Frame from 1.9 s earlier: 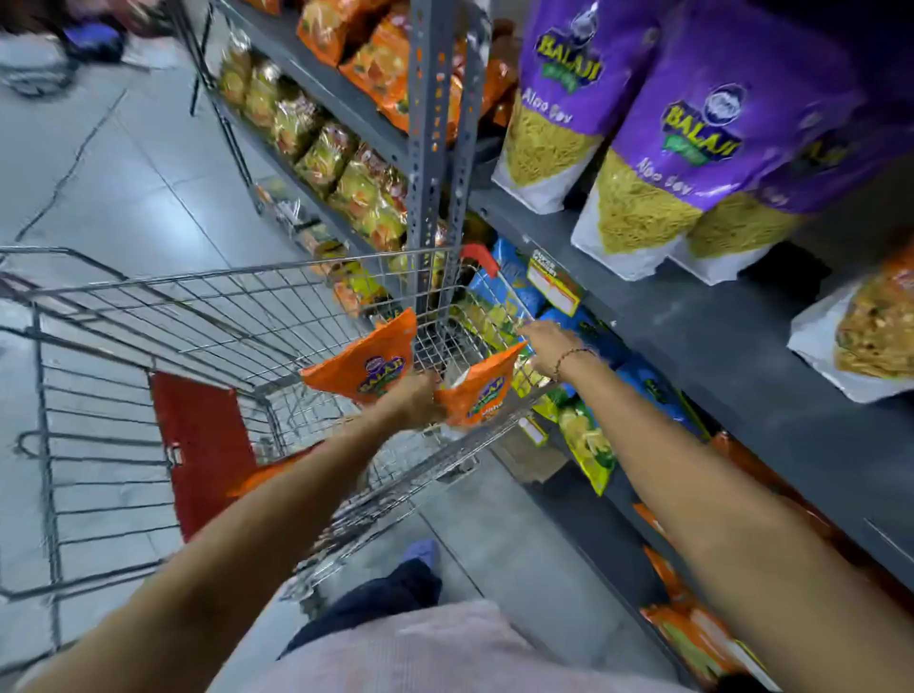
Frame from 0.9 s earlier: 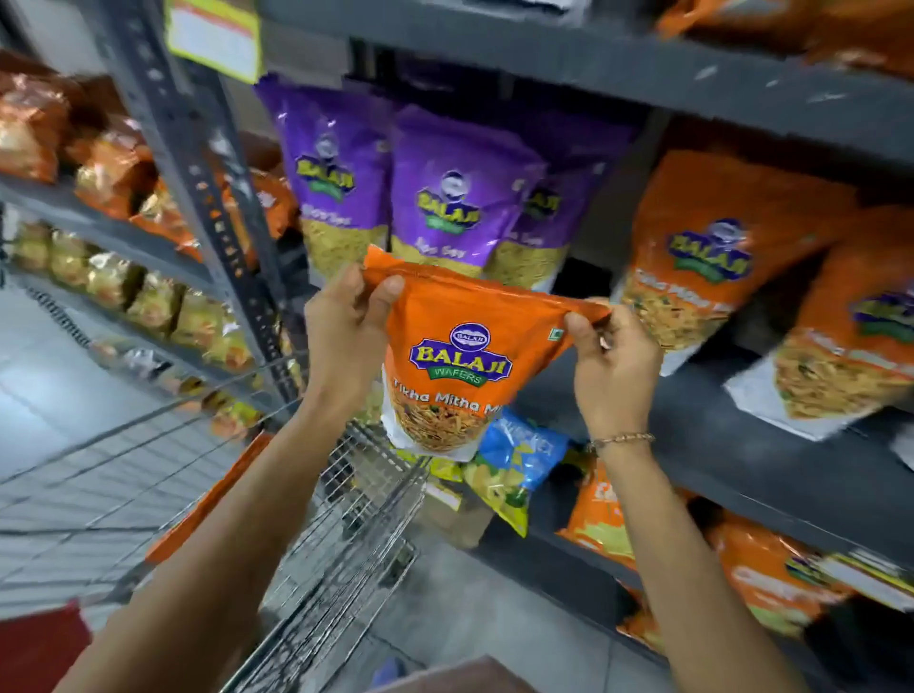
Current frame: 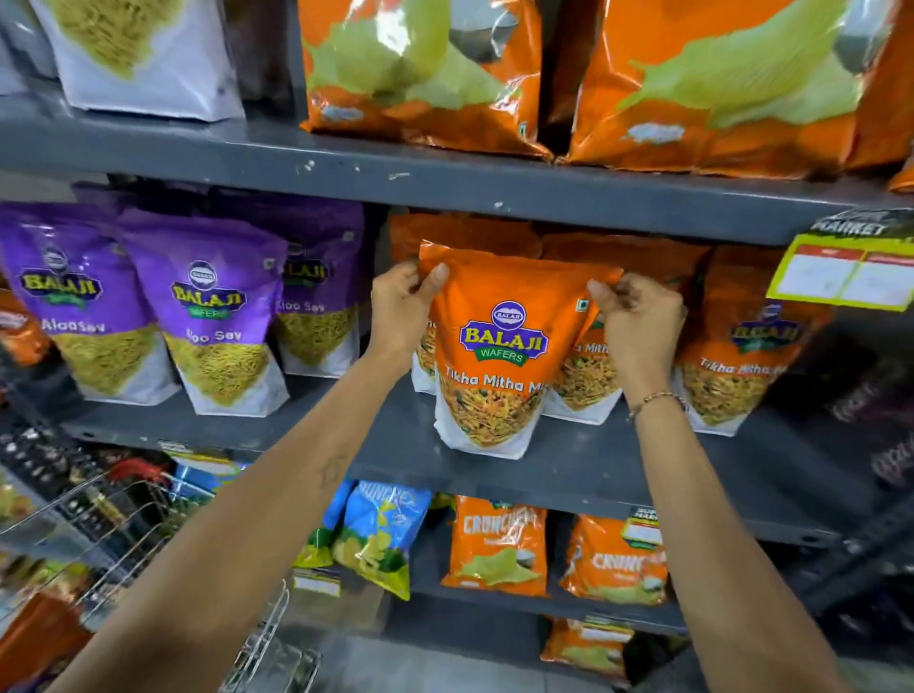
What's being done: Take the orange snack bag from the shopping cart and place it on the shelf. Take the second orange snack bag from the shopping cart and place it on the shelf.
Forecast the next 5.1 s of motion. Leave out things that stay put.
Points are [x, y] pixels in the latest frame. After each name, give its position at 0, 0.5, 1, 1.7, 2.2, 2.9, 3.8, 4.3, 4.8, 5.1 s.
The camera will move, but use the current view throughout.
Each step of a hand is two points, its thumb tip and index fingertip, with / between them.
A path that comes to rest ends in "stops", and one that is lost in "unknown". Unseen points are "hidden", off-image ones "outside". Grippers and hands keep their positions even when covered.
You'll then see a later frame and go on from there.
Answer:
orange Balaji Tikha Mitha Mix bag: [501, 350] [498, 351] [507, 330] stops
orange Balaji Tikha Mitha Mix bag: [36, 646] [36, 646] [36, 646] [55, 686] [100, 516] [520, 421] [641, 380] [630, 399] stops
left hand: [442, 267]/[446, 273] [409, 317]/[404, 301] outside outside outside [418, 319]/[421, 346] [611, 314]/[598, 337] [539, 383]/[546, 383] [4, 676]/[24, 665] outside
right hand: [590, 281]/[600, 307] [573, 313]/[588, 295] [140, 552]/[132, 551] [75, 590]/[81, 593] [145, 441]/[135, 436] [608, 347]/[601, 351] [769, 307]/[767, 308] [633, 386]/[638, 384] [190, 579]/[191, 577] outside

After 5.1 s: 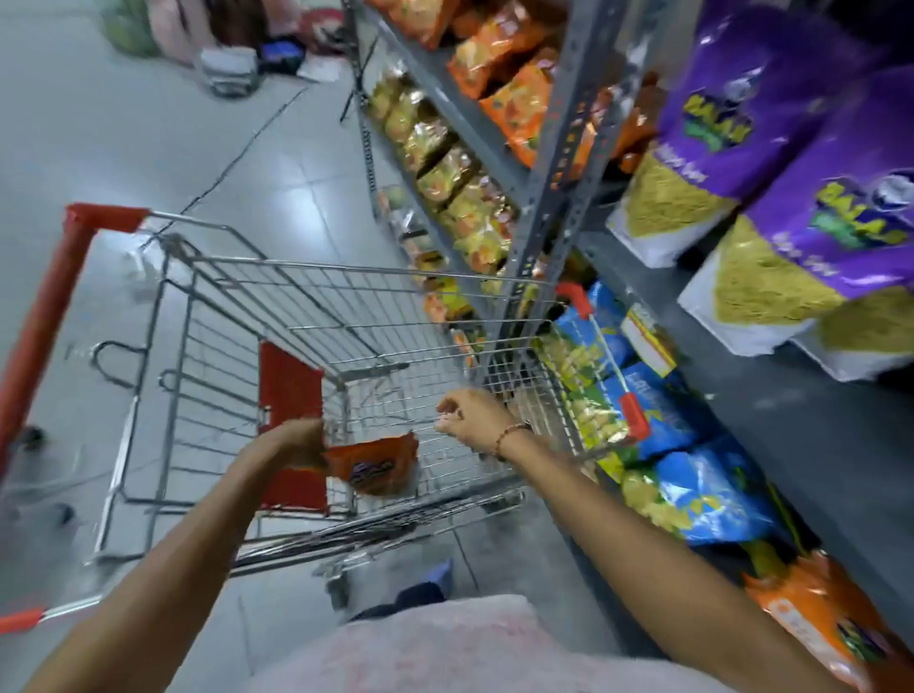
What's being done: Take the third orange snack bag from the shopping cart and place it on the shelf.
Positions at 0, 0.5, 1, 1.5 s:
orange Balaji Tikha Mitha Mix bag: [374, 464] [394, 440] [586, 316] outside
left hand: [330, 467]/[321, 436] [340, 400]/[344, 404] [544, 248]/[551, 249] outside
right hand: [433, 423]/[441, 410] [452, 419]/[442, 419] [693, 323]/[691, 324] outside

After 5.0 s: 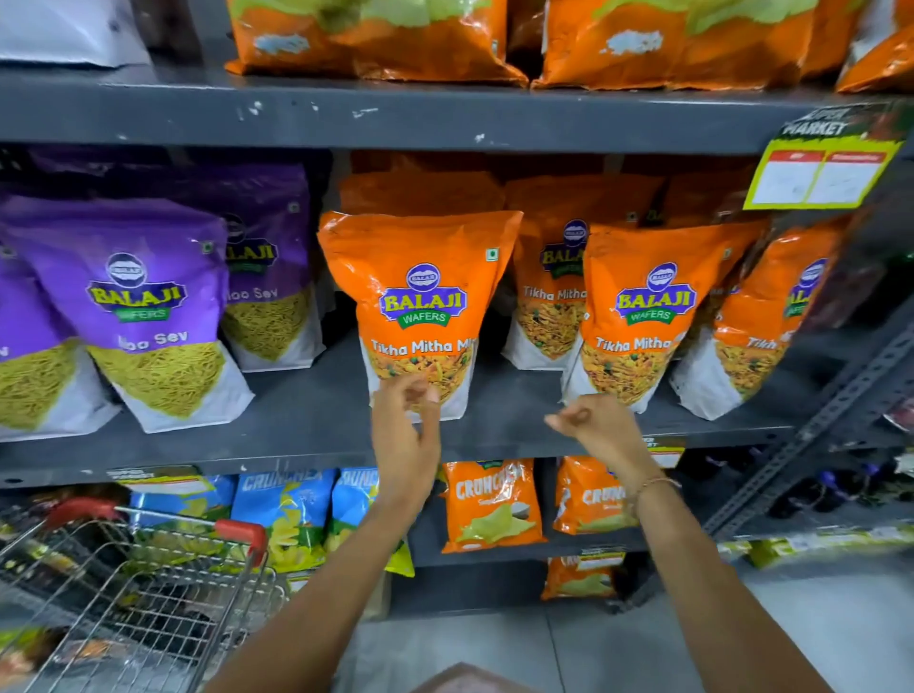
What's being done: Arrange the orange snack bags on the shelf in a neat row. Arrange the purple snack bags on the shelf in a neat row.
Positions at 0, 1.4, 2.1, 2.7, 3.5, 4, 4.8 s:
orange Balaji Tikha Mitha Mix bag: [764, 317] [764, 317] [743, 302] [706, 310] [714, 331] stops
purple Balaji Aloo Sev bag: [140, 314] [140, 314] [140, 314] [140, 314] [140, 314] [140, 314] [167, 320]
left hand: [431, 390]/[425, 374] [604, 413]/[567, 402] [750, 395]/[697, 366] [708, 389]/[649, 341] [612, 398]/[622, 396] [277, 416]/[298, 410] [185, 415]/[144, 408]
right hand: [548, 418]/[564, 430] [657, 403]/[662, 413] [748, 379]/[777, 346] [720, 388]/[735, 358] [687, 372]/[678, 390] [356, 430]/[359, 395] [210, 403]/[237, 376]

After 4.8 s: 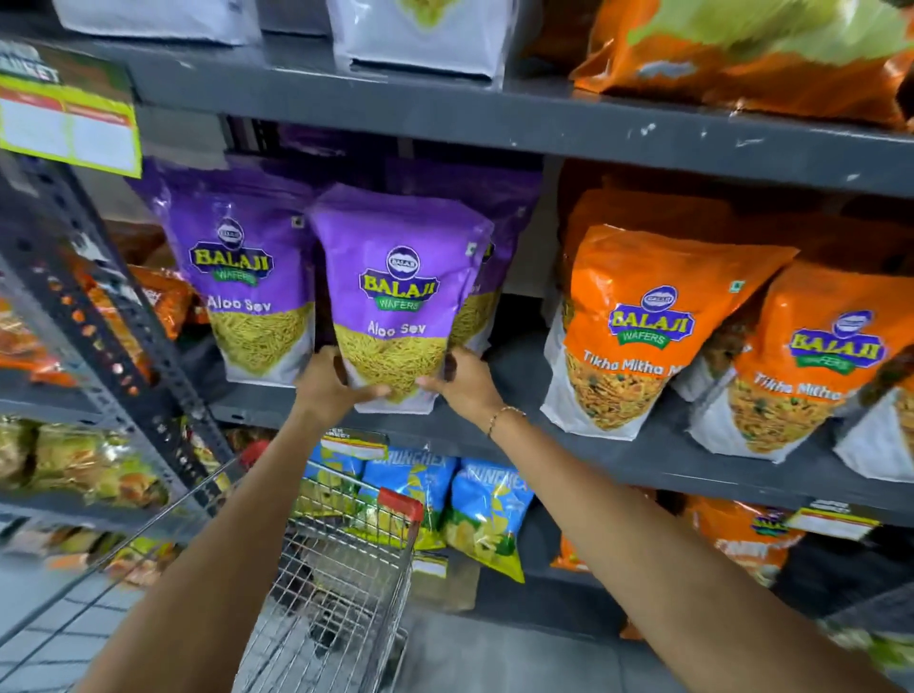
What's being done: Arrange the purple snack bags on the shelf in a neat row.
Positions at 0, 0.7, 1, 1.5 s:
purple Balaji Aloo Sev bag: [398, 300] [452, 301] stops
left hand: [395, 388]/[352, 374] [434, 386]/[397, 348] [309, 343]/[232, 337] [293, 354]/[242, 332]
right hand: [412, 381]/[430, 359] [467, 377]/[486, 358] [397, 383]/[395, 363] [287, 364]/[312, 346]

